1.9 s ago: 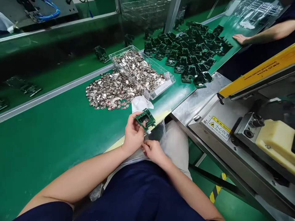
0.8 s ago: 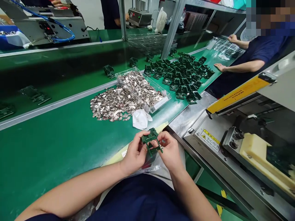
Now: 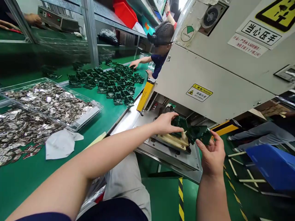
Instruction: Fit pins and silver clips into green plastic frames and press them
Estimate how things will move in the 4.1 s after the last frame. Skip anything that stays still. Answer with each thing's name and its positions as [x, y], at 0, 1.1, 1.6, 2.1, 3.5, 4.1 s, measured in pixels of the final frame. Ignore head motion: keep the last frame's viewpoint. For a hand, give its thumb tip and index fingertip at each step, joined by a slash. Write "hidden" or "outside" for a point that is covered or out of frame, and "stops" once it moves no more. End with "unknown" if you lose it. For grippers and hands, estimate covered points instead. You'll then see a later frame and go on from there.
green plastic frame: [181, 125] [119, 144] outside hidden outside outside
comb-like strip of metal pins: [2, 204] [2, 204] [2, 204] [19, 186] [56, 172] [45, 182]
left hand: [184, 130]/[179, 115] [123, 149]/[132, 134] outside unknown

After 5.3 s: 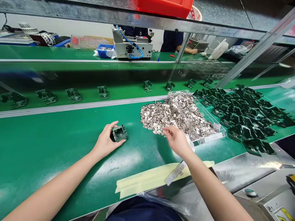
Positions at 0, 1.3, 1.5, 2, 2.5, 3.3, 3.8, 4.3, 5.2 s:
green plastic frame: [119, 133] [152, 158] [153, 158] [155, 161] [156, 163] [158, 166] [156, 165] [158, 169] [160, 176]
left hand: [126, 139]/[120, 123] [153, 167]/[154, 150] [152, 165]/[154, 150] [153, 165]/[154, 153] [153, 167]/[154, 155] [152, 170]/[156, 157] [152, 167]/[153, 156] [154, 173]/[153, 158] [156, 177]/[157, 165]
right hand: [165, 131]/[162, 130] [158, 162]/[157, 163] [159, 162]/[161, 161] [158, 166]/[163, 165] [161, 166]/[159, 165] [162, 168]/[162, 168] [159, 167]/[159, 166] [162, 168]/[163, 168] [164, 174]/[165, 178]

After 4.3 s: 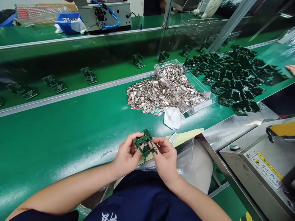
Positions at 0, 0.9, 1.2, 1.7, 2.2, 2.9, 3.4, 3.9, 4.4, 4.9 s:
green plastic frame: [145, 144] [147, 150] [167, 157] [192, 140] [194, 143] [195, 141] [193, 138] [193, 138] [193, 137] [187, 131]
comb-like strip of metal pins: [172, 139] [172, 139] [172, 139] [175, 153] [179, 152] [178, 150] [177, 150] [174, 148] [174, 148] [168, 149]
left hand: [144, 148]/[143, 135] [146, 151]/[146, 141] [162, 155]/[163, 143] [193, 147]/[185, 137] [192, 145]/[188, 135] [192, 144]/[189, 135] [193, 143]/[188, 133] [196, 144]/[187, 135] [195, 143]/[186, 134] [188, 138]/[181, 129]
right hand: [150, 143]/[152, 143] [152, 148]/[155, 151] [175, 158]/[176, 157] [176, 151]/[171, 154] [179, 151]/[172, 157] [175, 153]/[173, 160] [173, 148]/[170, 154] [171, 147]/[168, 150] [170, 152]/[169, 153] [178, 159]/[177, 158]

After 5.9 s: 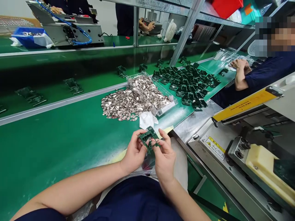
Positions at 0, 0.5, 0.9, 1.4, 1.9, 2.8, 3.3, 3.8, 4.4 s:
green plastic frame: [285, 172] [285, 172] [285, 172] [285, 172] [290, 171] [196, 152] [170, 110] [106, 74] [112, 74]
green plastic frame: [150, 138] [151, 142] [156, 145] [197, 161] outside outside hidden hidden hidden
green plastic frame: [73, 85] [73, 85] [73, 85] [73, 85] [73, 85] [73, 85] [73, 85] [73, 85] [80, 78]
left hand: [149, 142]/[146, 133] [150, 146]/[147, 136] [154, 147]/[152, 138] [189, 162]/[188, 151] outside [204, 163]/[212, 149] [165, 113]/[171, 98] [111, 77]/[100, 69] [92, 88]/[78, 79]
right hand: [155, 142]/[152, 142] [152, 142]/[152, 141] [162, 144]/[167, 131] [196, 160]/[200, 143] outside unknown

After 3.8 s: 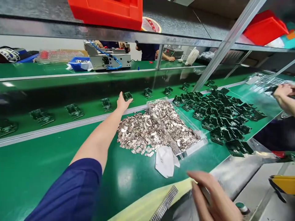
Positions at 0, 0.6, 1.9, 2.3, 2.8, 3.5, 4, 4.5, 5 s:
green plastic frame: [127, 96] [133, 95] stops
green plastic frame: [106, 104] [107, 103] [142, 186] [141, 185] [140, 188] [143, 196] [151, 211] [174, 180] [167, 177]
comb-like strip of metal pins: [165, 203] [165, 203] [165, 203] [165, 203] [165, 203] [165, 203] [165, 203] [163, 208] [162, 212]
left hand: [131, 100]/[123, 93] [112, 110]/[102, 100] [138, 192]/[141, 174] [139, 189]/[139, 173] [140, 194]/[138, 179] [143, 202]/[142, 186] outside/[152, 198] [185, 203]/[172, 185] [180, 197]/[166, 183]
right hand: [183, 176]/[177, 168] [142, 125]/[141, 127] [149, 195]/[154, 177] [147, 190]/[155, 178] [147, 196]/[151, 195] [150, 204]/[152, 208] outside outside/[171, 219] [167, 206]/[164, 211]

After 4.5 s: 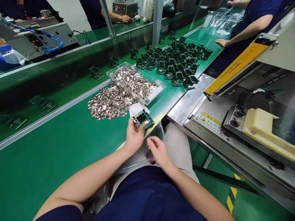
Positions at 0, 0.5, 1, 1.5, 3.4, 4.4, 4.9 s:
green plastic frame: hidden hidden hidden hidden outside [196, 134] [180, 123]
green plastic frame: [144, 120] [141, 122] [143, 122] [139, 121] hidden [274, 132] hidden
comb-like strip of metal pins: [143, 133] [140, 140] [144, 134] [140, 138] stops
left hand: [146, 123]/[139, 121] [145, 124]/[137, 123] [145, 123]/[138, 122] [141, 122]/[135, 120] outside [193, 134]/[195, 121] [177, 129]/[186, 112]

